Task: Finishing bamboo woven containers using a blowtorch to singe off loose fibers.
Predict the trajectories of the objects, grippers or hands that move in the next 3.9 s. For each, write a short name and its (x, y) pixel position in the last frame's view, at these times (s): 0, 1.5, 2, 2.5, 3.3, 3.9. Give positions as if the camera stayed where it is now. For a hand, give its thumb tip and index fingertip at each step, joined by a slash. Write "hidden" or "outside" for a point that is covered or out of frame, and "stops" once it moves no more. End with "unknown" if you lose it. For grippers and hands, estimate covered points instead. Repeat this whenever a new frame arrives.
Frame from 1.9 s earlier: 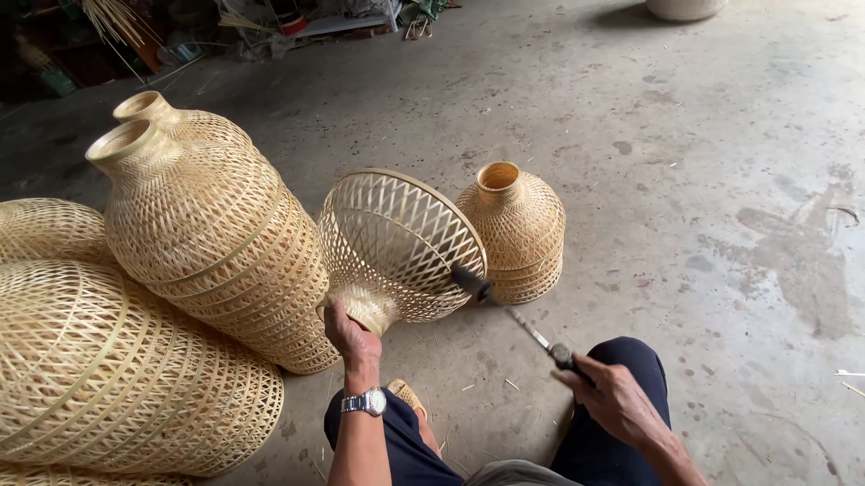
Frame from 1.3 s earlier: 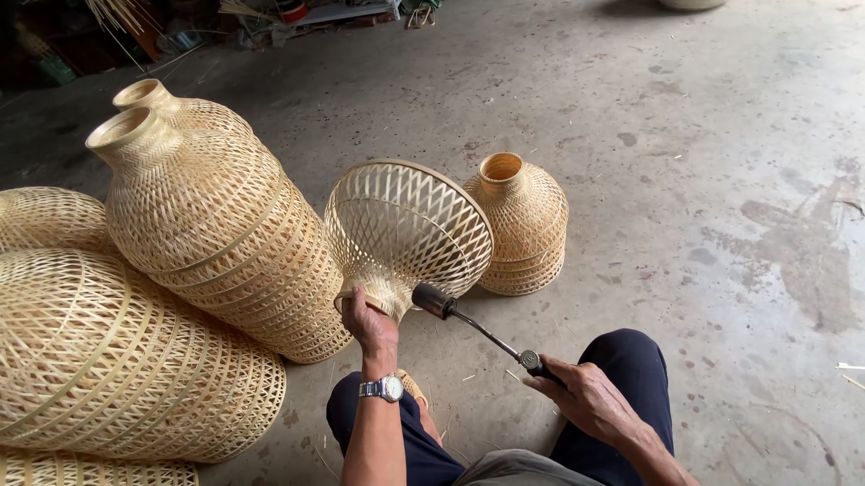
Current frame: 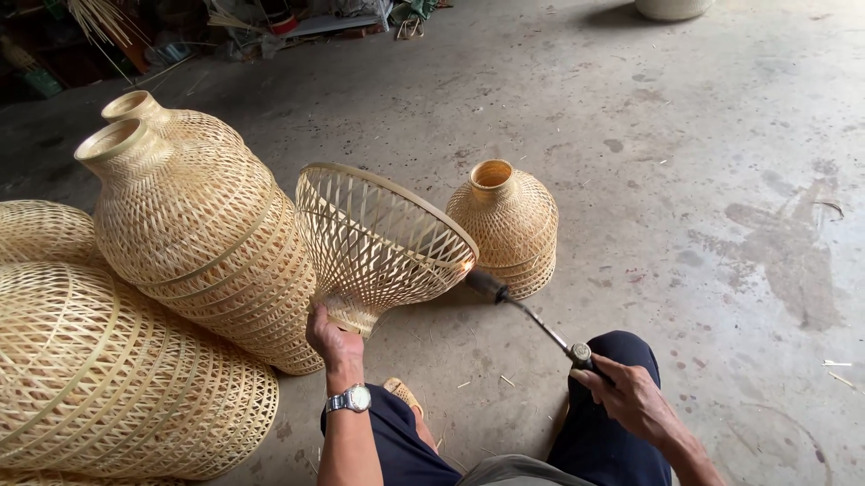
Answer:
funnel-shaped woven bamboo container: (378, 248) (401, 247) (392, 246) (394, 255) (400, 251) (406, 260)
gas blowtorch with black nozzle: (543, 325) (496, 337) (556, 316) (527, 326) (519, 324) (498, 334)
left hand: (314, 303)/(317, 287) (353, 294)/(358, 289) (338, 298)/(339, 297) (345, 300)/(347, 299) (369, 294)/(357, 289) (370, 302)/(365, 292)
right hand: (582, 374)/(579, 378) (534, 387)/(543, 383) (583, 364)/(590, 381) (566, 373)/(569, 380) (552, 372)/(560, 375) (539, 382)/(542, 375)

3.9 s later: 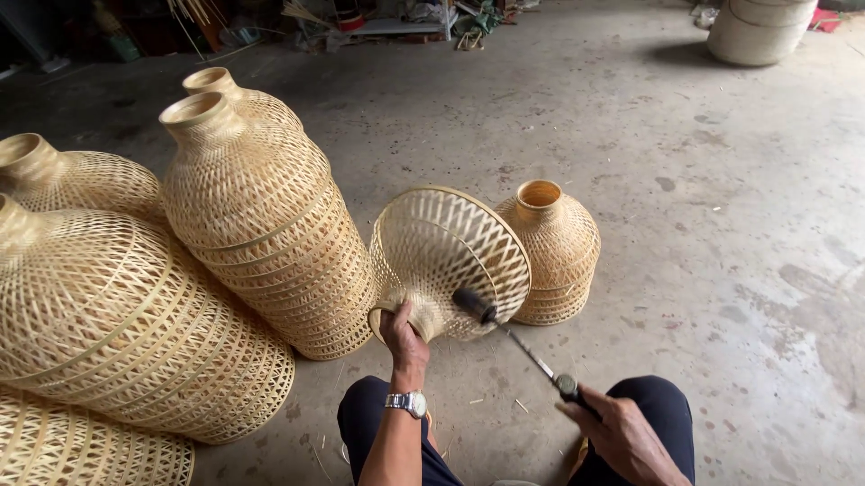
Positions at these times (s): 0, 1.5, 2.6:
funnel-shaped woven bamboo container: (445, 266) (427, 251) (436, 252)
gas blowtorch with black nozzle: (530, 354) (606, 338) (573, 338)
left hand: (405, 301)/(399, 291) (373, 296)/(373, 284) (374, 291)/(381, 282)
right hand: (566, 410)/(570, 403) (641, 395)/(640, 386) (602, 404)/(601, 401)

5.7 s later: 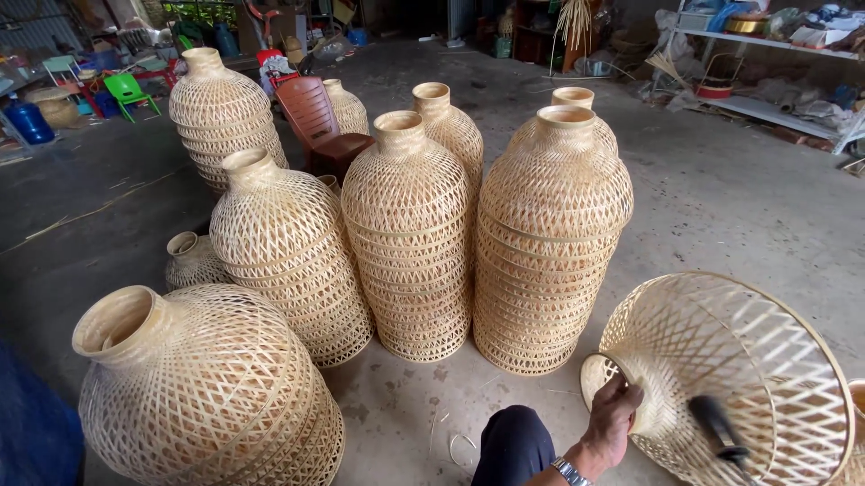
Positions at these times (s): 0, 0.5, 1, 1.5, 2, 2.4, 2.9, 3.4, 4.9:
funnel-shaped woven bamboo container: (716, 378) (699, 390) (700, 361) (705, 345) (720, 341) (720, 344) (720, 349) (723, 370) (728, 385)
left hand: (636, 388)/(642, 390) (637, 387)/(629, 381) (647, 391)/(653, 381) (653, 404)/(651, 397) (665, 409)/(670, 405) (650, 405)/(664, 400) (641, 411)/(661, 403) (637, 414)/(658, 407) (613, 385)/(626, 383)

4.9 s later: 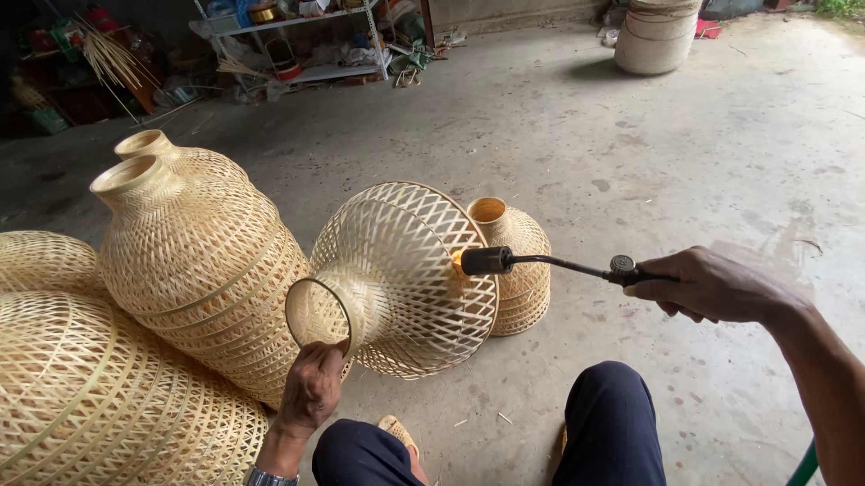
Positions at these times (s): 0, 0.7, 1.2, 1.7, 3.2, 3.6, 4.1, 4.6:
funnel-shaped woven bamboo container: (397, 283) (398, 275) (394, 284) (388, 289) (409, 325) (423, 332) (433, 332) (451, 338)
gas blowtorch with black nozzle: (568, 265) (565, 284) (565, 306) (572, 314) (568, 267) (521, 279) (500, 274) (469, 271)
left hand: (340, 355)/(347, 345) (347, 327)/(352, 335) (346, 336)/(334, 329) (347, 352)/(353, 345) (335, 357)/(351, 343) (341, 350)/(355, 334) (354, 351)/(367, 336) (374, 352)/(388, 343)
right hand: (631, 287)/(641, 296) (619, 308)/(626, 317) (619, 336)/(622, 340) (623, 352)/(628, 361) (606, 302)/(616, 324) (556, 310)/(560, 314) (537, 310)/(546, 310) (517, 312)/(519, 304)

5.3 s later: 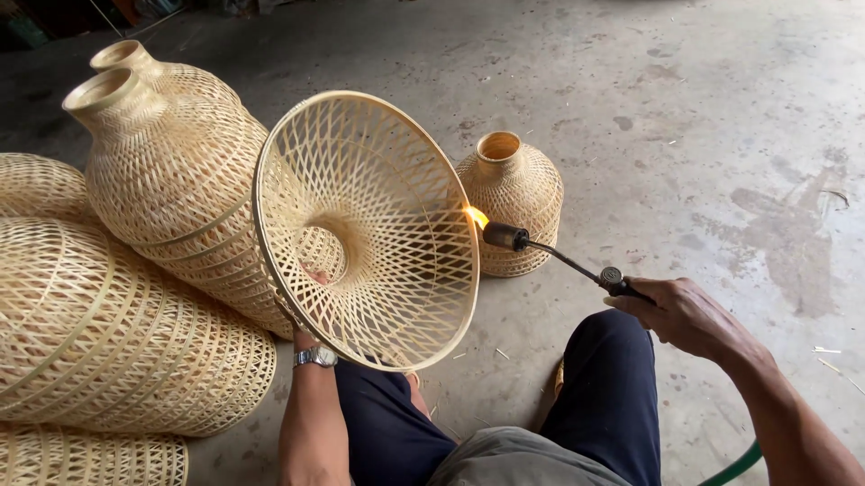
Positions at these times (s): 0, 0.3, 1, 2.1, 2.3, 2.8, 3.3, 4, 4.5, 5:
funnel-shaped woven bamboo container: (361, 234) (345, 213) (356, 233) (459, 307) (452, 319) (480, 330) (495, 329) (469, 283) (452, 259) (412, 248)
gas blowtorch with black nozzle: (568, 261) (558, 304) (533, 319) (492, 261) (554, 193) (578, 195) (572, 198) (482, 253) (459, 298) (487, 313)
left hand: (296, 288)/(310, 281) (256, 260)/(274, 254) (272, 273)/(281, 267) (395, 322)/(409, 313) (395, 332)/(413, 320) (390, 338)/(422, 323) (380, 329)/(388, 312) (360, 305)/(341, 277) (353, 308)/(338, 272) (331, 304)/(311, 275)
right hand: (611, 301)/(616, 299) (613, 335)/(629, 352) (598, 345)/(629, 366) (529, 307)/(537, 303) (562, 270)/(588, 270) (583, 264)/(599, 270) (585, 265)/(603, 265) (521, 304)/(534, 300) (509, 329)/(519, 332) (533, 351)/(542, 344)

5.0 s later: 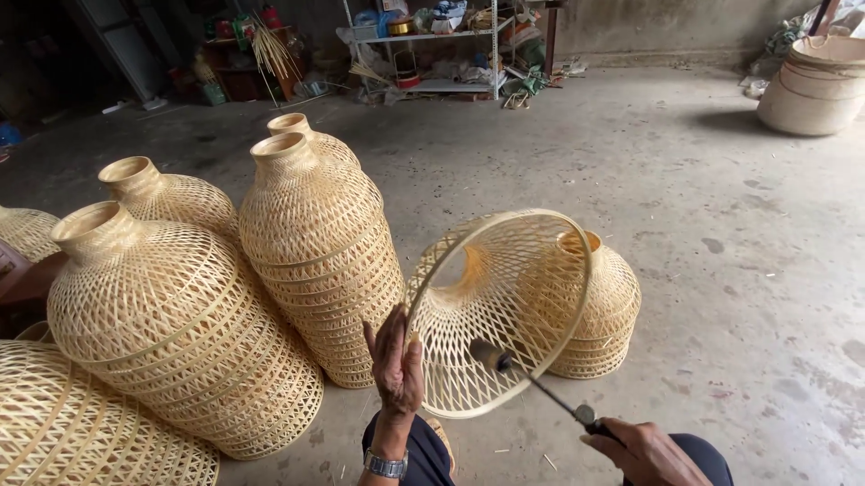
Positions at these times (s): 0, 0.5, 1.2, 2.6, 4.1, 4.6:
funnel-shaped woven bamboo container: (495, 308) (475, 300) (473, 284) (512, 319) (492, 281) (506, 288)
gas blowtorch with black nozzle: (547, 390) (573, 401) (610, 370) (574, 312) (593, 393) (567, 322)
left hand: (415, 340)/(405, 311) (404, 340)/(390, 312) (404, 336)/(386, 309) (420, 346)/(412, 321) (407, 320)/(396, 292) (414, 324)/(405, 297)
right hand: (591, 441)/(601, 437) (612, 450)/(629, 456) (636, 432)/(651, 444) (594, 370)/(607, 377) (632, 447)/(654, 462) (593, 373)/(610, 377)

